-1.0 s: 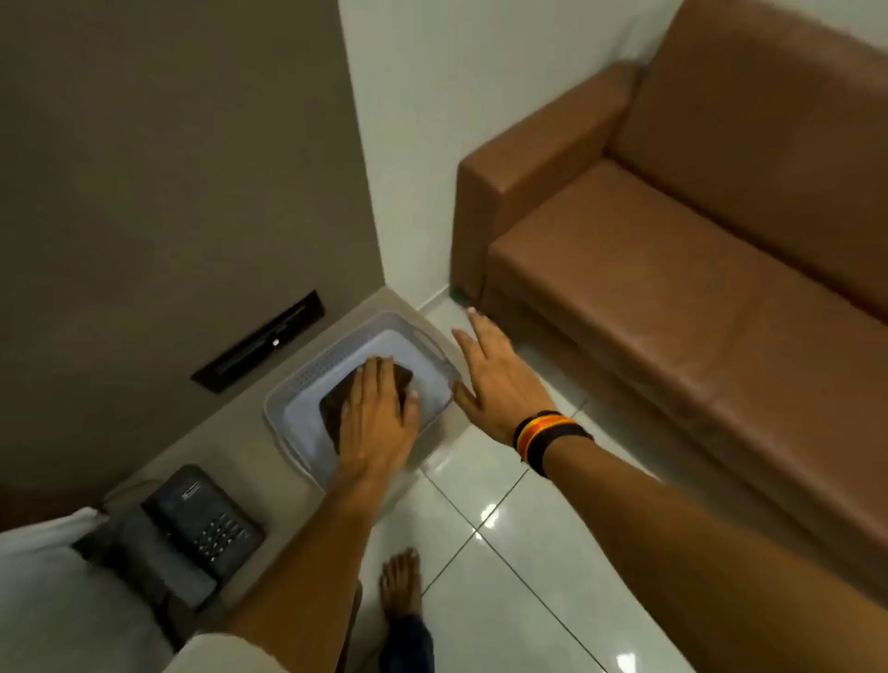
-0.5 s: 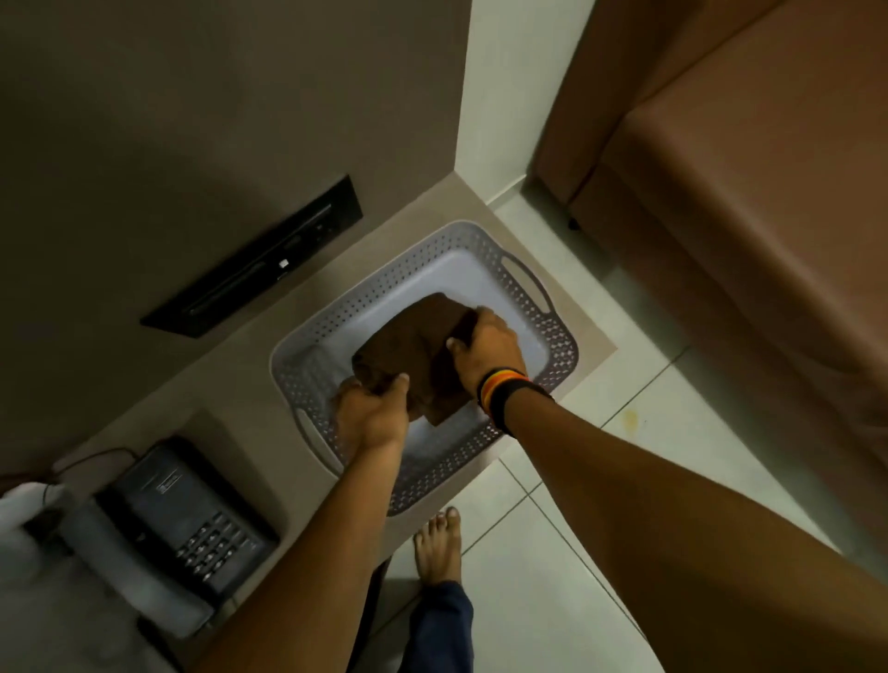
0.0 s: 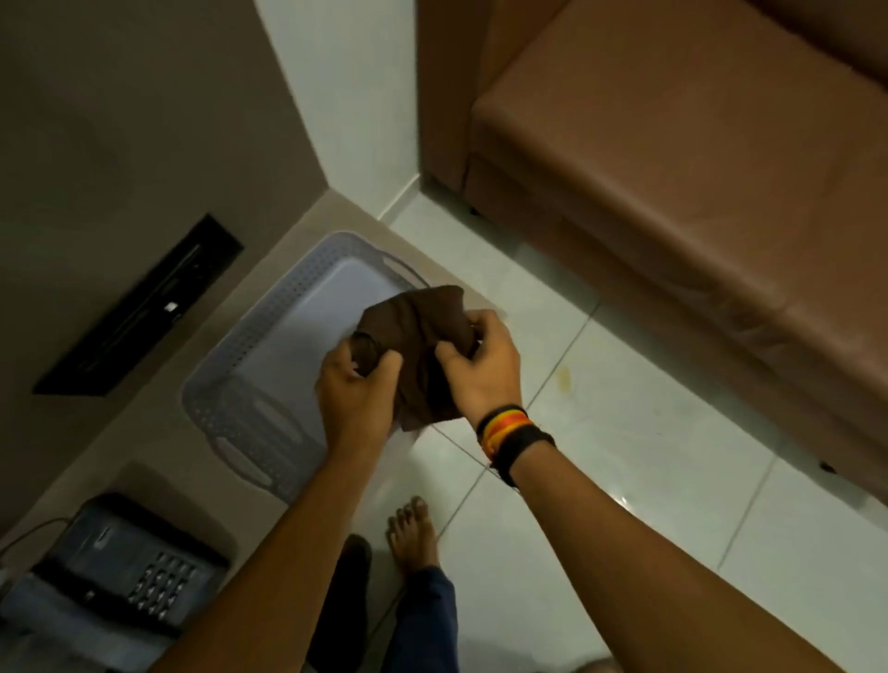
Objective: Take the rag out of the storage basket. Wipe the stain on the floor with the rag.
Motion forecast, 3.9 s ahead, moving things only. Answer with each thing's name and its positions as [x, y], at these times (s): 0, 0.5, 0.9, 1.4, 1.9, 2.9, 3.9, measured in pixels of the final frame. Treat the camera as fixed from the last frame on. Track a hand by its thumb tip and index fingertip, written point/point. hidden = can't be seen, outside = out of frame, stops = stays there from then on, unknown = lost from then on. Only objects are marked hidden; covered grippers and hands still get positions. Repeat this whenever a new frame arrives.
dark brown rag: [415, 352] [627, 516] [599, 467] [562, 421] [585, 384] [653, 451] [561, 429]
left hand: [394, 356]/[379, 342] [608, 511]/[603, 504] [545, 467]/[512, 412] [531, 475]/[503, 397] [528, 474]/[506, 395] [530, 474]/[504, 395] [521, 473]/[504, 397]
right hand: [443, 346]/[454, 329] [646, 507]/[654, 494] [597, 470]/[621, 460] [539, 433]/[548, 407] [563, 375]/[584, 357] [646, 435]/[672, 435] [539, 429]/[554, 408]

